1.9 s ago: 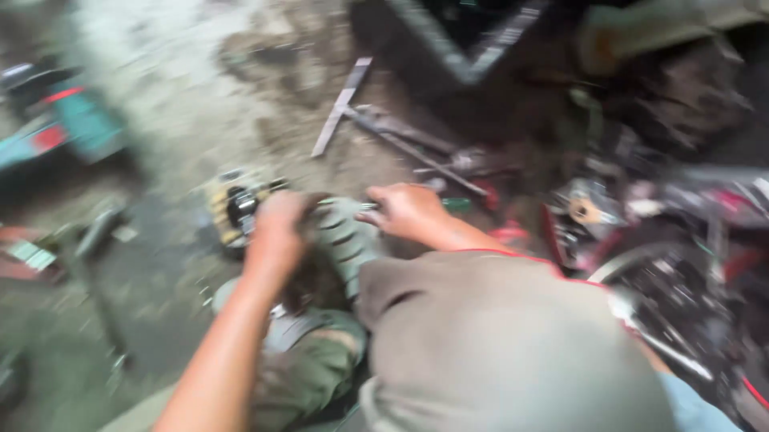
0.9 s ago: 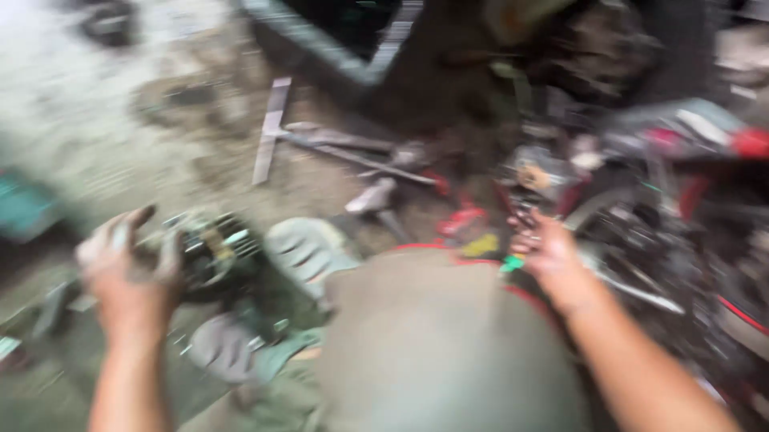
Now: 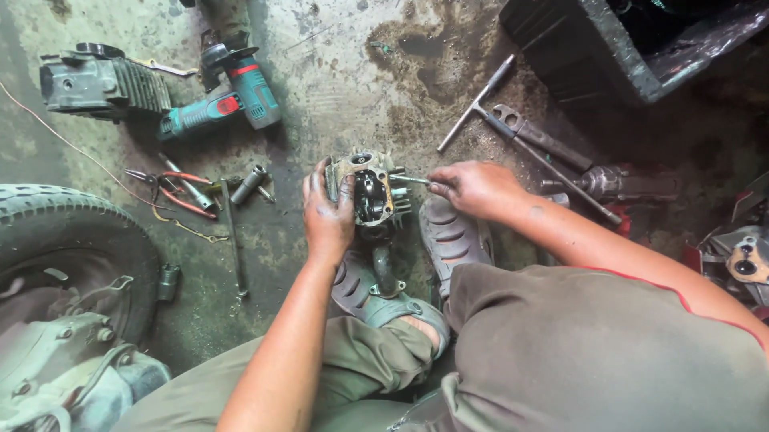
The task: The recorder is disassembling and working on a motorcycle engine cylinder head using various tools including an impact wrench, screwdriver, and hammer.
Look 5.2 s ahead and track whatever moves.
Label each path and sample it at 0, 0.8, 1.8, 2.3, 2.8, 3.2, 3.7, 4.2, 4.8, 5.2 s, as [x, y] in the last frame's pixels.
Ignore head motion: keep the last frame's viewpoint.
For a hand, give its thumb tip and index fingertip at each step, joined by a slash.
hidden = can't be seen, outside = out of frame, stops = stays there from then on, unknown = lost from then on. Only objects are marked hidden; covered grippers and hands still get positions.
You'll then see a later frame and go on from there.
green-handled screwdriver: [423, 181] [475, 165] [513, 176] [479, 161] [460, 150] [462, 146] [507, 150] [486, 165] [473, 148] [473, 144]
left hand: [350, 179]/[324, 161] [363, 183]/[340, 151] [348, 180]/[346, 159] [351, 178]/[347, 156] [353, 180]/[348, 158] [352, 180]/[348, 160] [353, 179]/[349, 159] stops
right hand: [434, 192]/[431, 179] [409, 186]/[405, 174] [435, 182]/[444, 181] [401, 173]/[404, 166] [391, 192]/[394, 173] [387, 182]/[396, 173] [418, 179]/[430, 173] [403, 177]/[409, 170] [395, 180]/[403, 170] [396, 180]/[403, 168]

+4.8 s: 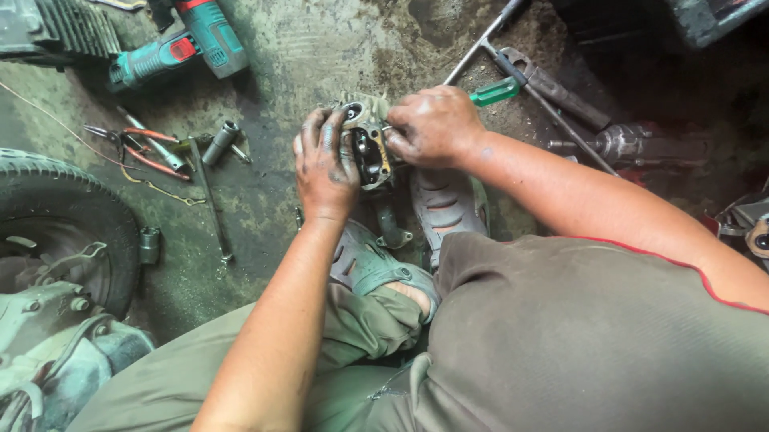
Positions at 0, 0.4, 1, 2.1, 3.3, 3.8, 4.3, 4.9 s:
motorcycle cylinder head: [369, 146] [368, 146] [379, 148] [380, 146] [372, 135] [368, 129] [364, 129] [360, 126]
green-handled screwdriver: [481, 98] [480, 94] [568, 121] hidden hidden [516, 162] stops
metal cover plate with brown gasket: [757, 234] [757, 234] [757, 234] [757, 234] [757, 234] outside outside outside
left hand: [347, 136]/[341, 110] [348, 136]/[342, 112] [347, 137]/[343, 110] [353, 136]/[351, 108] [342, 127]/[337, 101] [337, 123]/[334, 104] [333, 122]/[330, 104] [329, 122]/[327, 103]
right hand: [390, 138]/[399, 126] [391, 138]/[399, 123] [448, 111]/[467, 118] [409, 136]/[404, 137] [475, 144]/[480, 115] outside outside outside

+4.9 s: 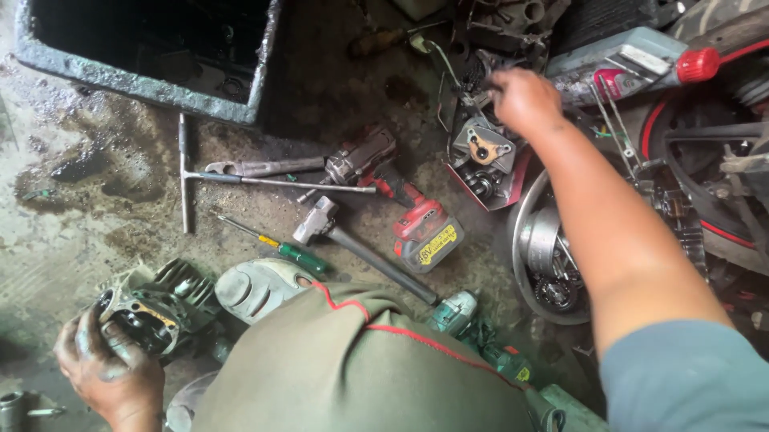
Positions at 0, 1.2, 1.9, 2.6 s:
motorcycle cylinder head: [153, 312] [158, 327] [162, 321] [157, 325]
left hand: [115, 335]/[102, 322] [118, 344]/[105, 333] [124, 339]/[110, 330] [116, 346]/[103, 337]
right hand: [489, 103]/[493, 86] [479, 103]/[477, 83] [491, 89]/[489, 87] [478, 96]/[477, 86]

